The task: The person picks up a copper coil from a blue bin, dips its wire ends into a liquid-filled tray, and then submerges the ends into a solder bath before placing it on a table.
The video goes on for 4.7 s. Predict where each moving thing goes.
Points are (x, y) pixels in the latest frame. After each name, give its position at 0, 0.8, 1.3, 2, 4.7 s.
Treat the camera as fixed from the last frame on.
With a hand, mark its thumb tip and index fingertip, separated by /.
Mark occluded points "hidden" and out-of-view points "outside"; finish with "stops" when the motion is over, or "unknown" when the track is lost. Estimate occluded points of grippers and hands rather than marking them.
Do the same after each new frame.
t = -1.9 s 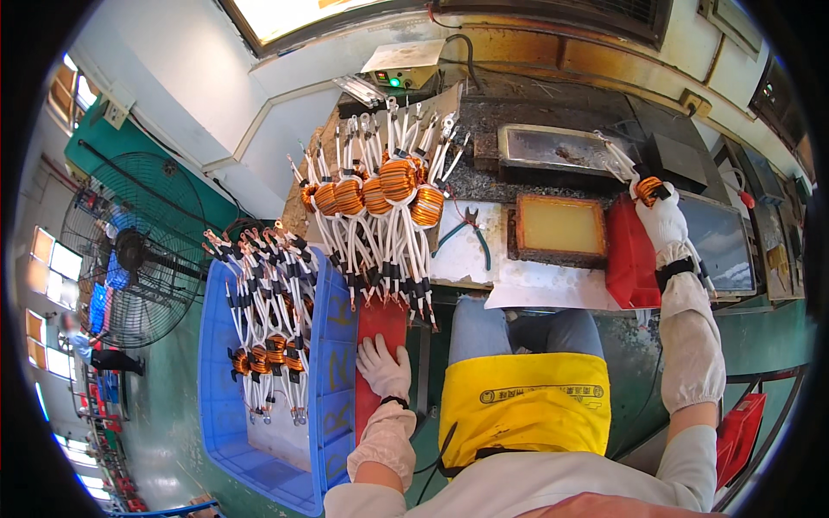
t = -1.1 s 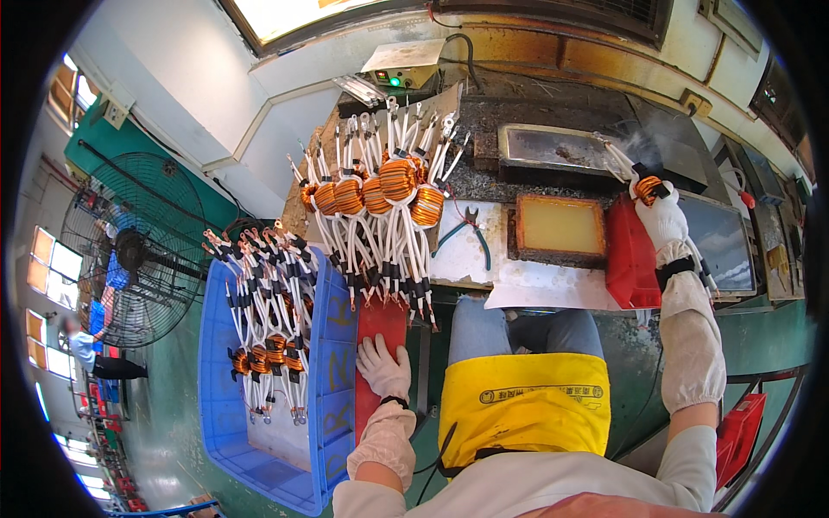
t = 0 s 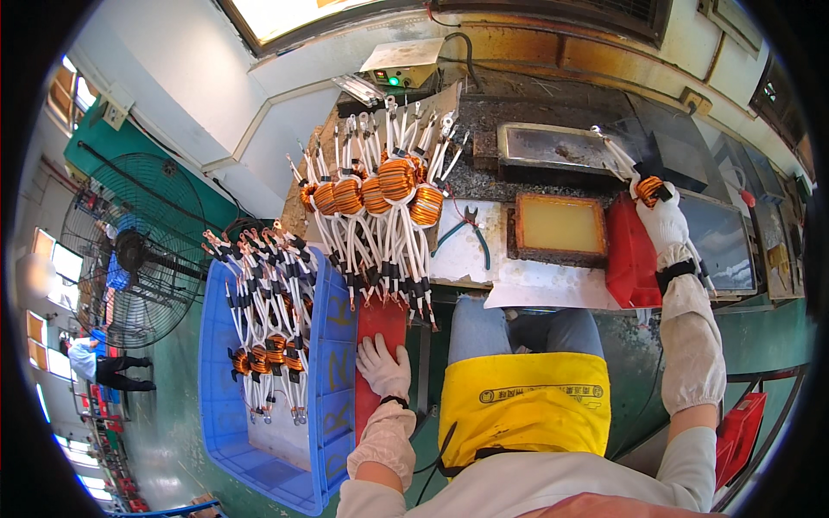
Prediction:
left hand: (397, 348)/(376, 335) (398, 348)/(377, 335) (398, 349)/(376, 336) (399, 287)/(381, 275) (350, 320)/(315, 309)

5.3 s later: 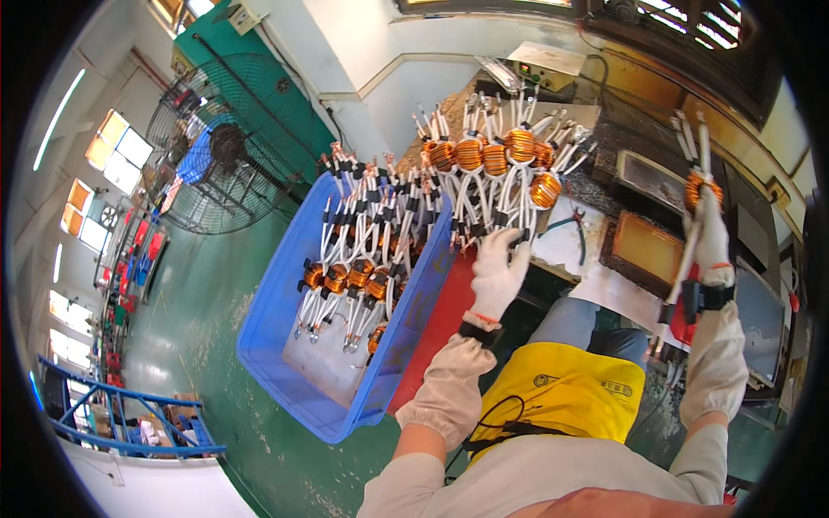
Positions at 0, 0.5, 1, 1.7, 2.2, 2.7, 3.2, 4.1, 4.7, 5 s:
copper coil with white leads: (701, 192) (583, 199) (524, 178) (526, 150) (520, 157) (528, 159) (528, 165) (514, 167) (531, 170) (527, 170)
small metal hammer: hidden hidden hidden hidden hidden hidden hidden (732, 267) (751, 254) (693, 126)
left hand: (523, 246)/(514, 231) (588, 199)/(578, 205) (540, 180)/(513, 174) (543, 161)/(513, 146) (540, 171)/(502, 154) (541, 176)/(502, 152) (532, 188)/(503, 167) (524, 187)/(496, 166) (540, 191)/(511, 169) (534, 190)/(504, 169)
right hand: (708, 191)/(698, 187) (602, 204)/(584, 206) (625, 253)/(616, 244) (729, 293)/(727, 285) (723, 292)/(720, 285) (722, 291)/(719, 285) (725, 293)/(722, 287) (752, 275)/(752, 274) (777, 245)/(777, 246) (728, 110)/(723, 108)

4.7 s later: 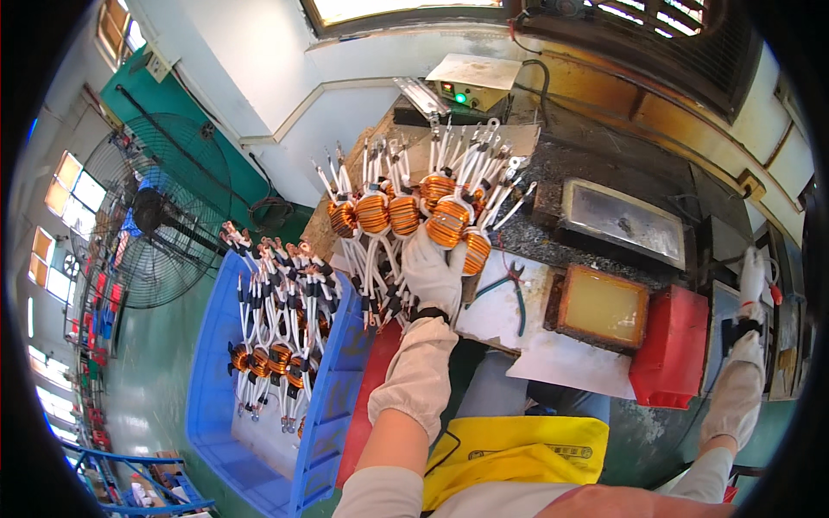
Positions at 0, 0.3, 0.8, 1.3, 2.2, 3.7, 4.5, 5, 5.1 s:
small metal hammer: (720, 263) (653, 140) (514, 115) (519, 107) (534, 99) (530, 97) (496, 136) (491, 134) (488, 135)
right hand: (750, 249)/(750, 248) (700, 115)/(691, 112) (525, 62)/(525, 65) (533, 56)/(531, 60) (569, 75)/(561, 77) (584, 90)/(575, 91) (522, 121)/(516, 122) (514, 127)/(509, 126) (512, 128)/(508, 126)

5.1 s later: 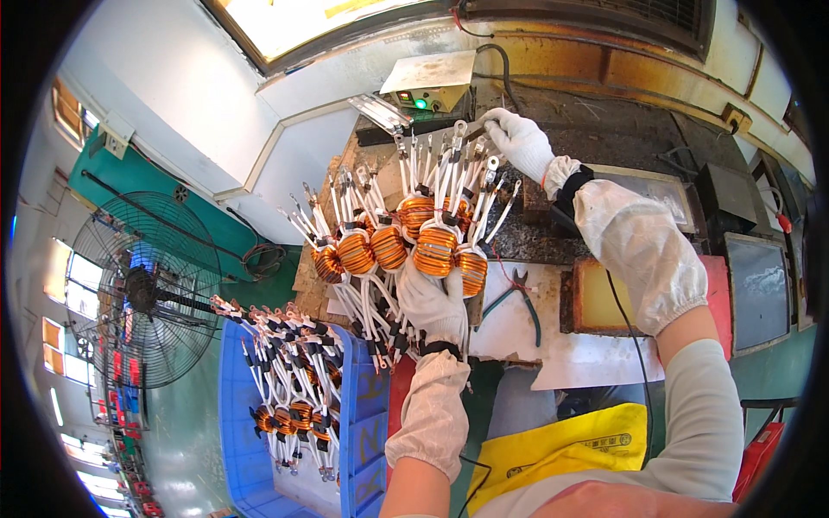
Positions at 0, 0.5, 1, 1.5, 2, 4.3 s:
small metal hammer: (466, 137) (540, 93) (720, 227) hidden hidden hidden
right hand: (489, 124)/(485, 122) (592, 65)/(579, 61) (752, 204)/(750, 205) (708, 254)/(701, 240) (498, 331)/(501, 318) (485, 146)/(476, 138)

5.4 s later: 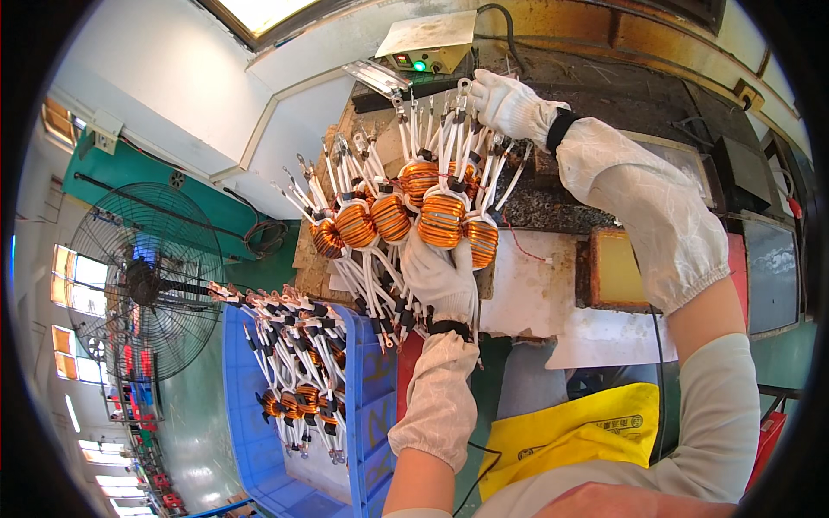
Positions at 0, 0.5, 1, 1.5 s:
green-handled cutting pliers: hidden (491, 100) (569, 149) (543, 239)
left hand: (462, 237)/(412, 228) (466, 235)/(415, 227) (463, 229)/(409, 221) (490, 312)/(462, 284)
right hand: (494, 110)/(490, 106) (505, 99)/(507, 93) (564, 138)/(566, 157) (540, 253)/(548, 229)

